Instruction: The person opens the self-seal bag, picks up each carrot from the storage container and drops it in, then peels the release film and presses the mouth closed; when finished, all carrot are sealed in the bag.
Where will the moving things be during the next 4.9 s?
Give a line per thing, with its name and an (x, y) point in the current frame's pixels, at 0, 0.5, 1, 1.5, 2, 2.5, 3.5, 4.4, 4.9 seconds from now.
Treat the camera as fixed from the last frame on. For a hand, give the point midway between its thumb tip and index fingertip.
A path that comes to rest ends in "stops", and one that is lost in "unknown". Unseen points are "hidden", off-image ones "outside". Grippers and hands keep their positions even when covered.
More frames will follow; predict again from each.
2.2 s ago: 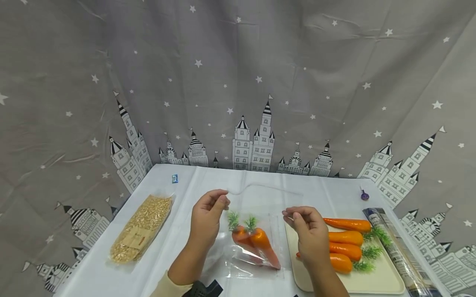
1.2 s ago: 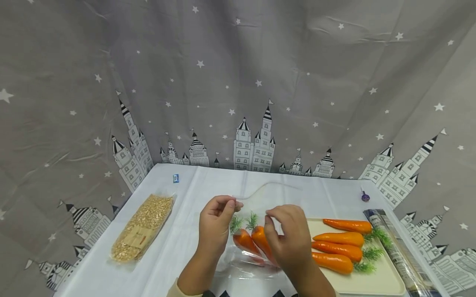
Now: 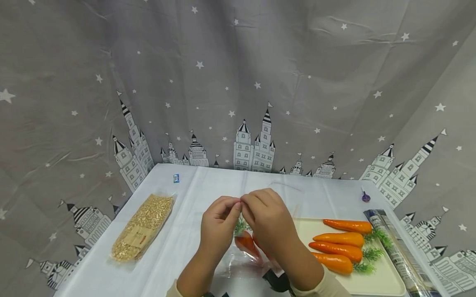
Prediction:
thin clear release film strip: hidden hidden (247, 205) (252, 204) (257, 197) (265, 195) (279, 191) (267, 196) (267, 195)
right hand: (234, 202) (239, 202) (243, 201) (254, 195) (265, 189) (285, 185) (315, 182) (286, 184) (288, 183)

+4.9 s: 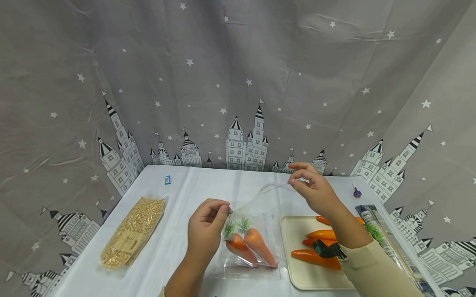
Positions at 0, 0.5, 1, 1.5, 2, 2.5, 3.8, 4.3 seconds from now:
thin clear release film strip: (260, 195) (265, 190) (274, 190) (289, 192) (301, 193) (341, 178) hidden hidden
right hand: (280, 182) (291, 176) (308, 174) (340, 172) (363, 175) (368, 179) (342, 196) (294, 196)

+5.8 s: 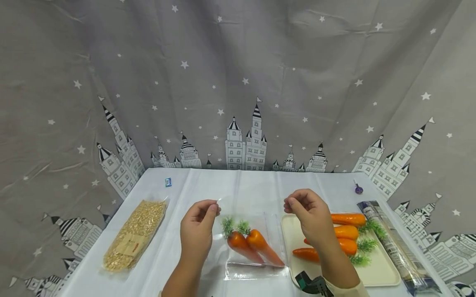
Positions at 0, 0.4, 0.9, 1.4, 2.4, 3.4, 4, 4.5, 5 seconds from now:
right hand: (280, 199) (282, 198) (286, 202) (288, 202) (284, 200) (223, 211) (233, 215) (249, 214) (265, 211)

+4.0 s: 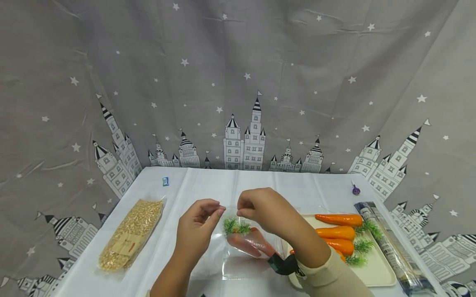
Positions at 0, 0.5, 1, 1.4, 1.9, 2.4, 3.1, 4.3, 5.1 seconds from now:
clear self-seal bag with two carrots: (246, 239) (246, 238) (244, 238) (244, 239) (244, 237) (246, 234) (246, 227) (225, 194) (210, 184)
left hand: (213, 207) (212, 207) (206, 208) (204, 208) (225, 226) (229, 235) (225, 226) (207, 192) (192, 181)
right hand: (231, 215) (247, 214) (264, 211) (267, 208) (266, 209) (263, 216) (247, 237) (226, 205) (210, 191)

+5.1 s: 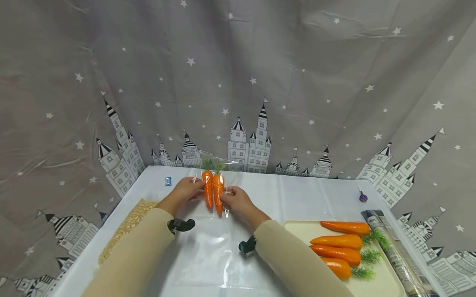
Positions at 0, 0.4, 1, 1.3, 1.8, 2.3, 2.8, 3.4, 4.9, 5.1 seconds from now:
empty clear self-seal bag: (216, 254) (216, 254) (216, 254) (216, 254) (216, 254) (216, 254) (216, 254) (235, 254) stops
left hand: (195, 183) (193, 187) (189, 185) (187, 183) (195, 185) (241, 232) (243, 249) (250, 252) (246, 245) (245, 246)
right hand: (213, 194) (212, 199) (216, 196) (227, 190) (255, 201) (264, 230) (265, 250) (258, 256) stops

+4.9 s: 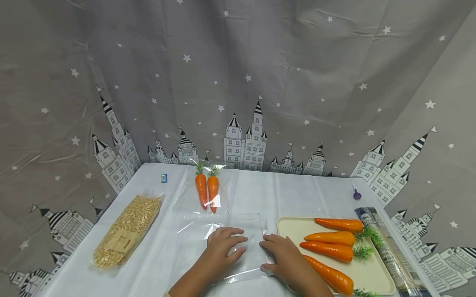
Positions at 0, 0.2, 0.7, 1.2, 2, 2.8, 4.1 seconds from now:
right hand: (251, 255) (251, 255) (252, 253) (274, 243) (305, 247) (338, 275) (334, 278)

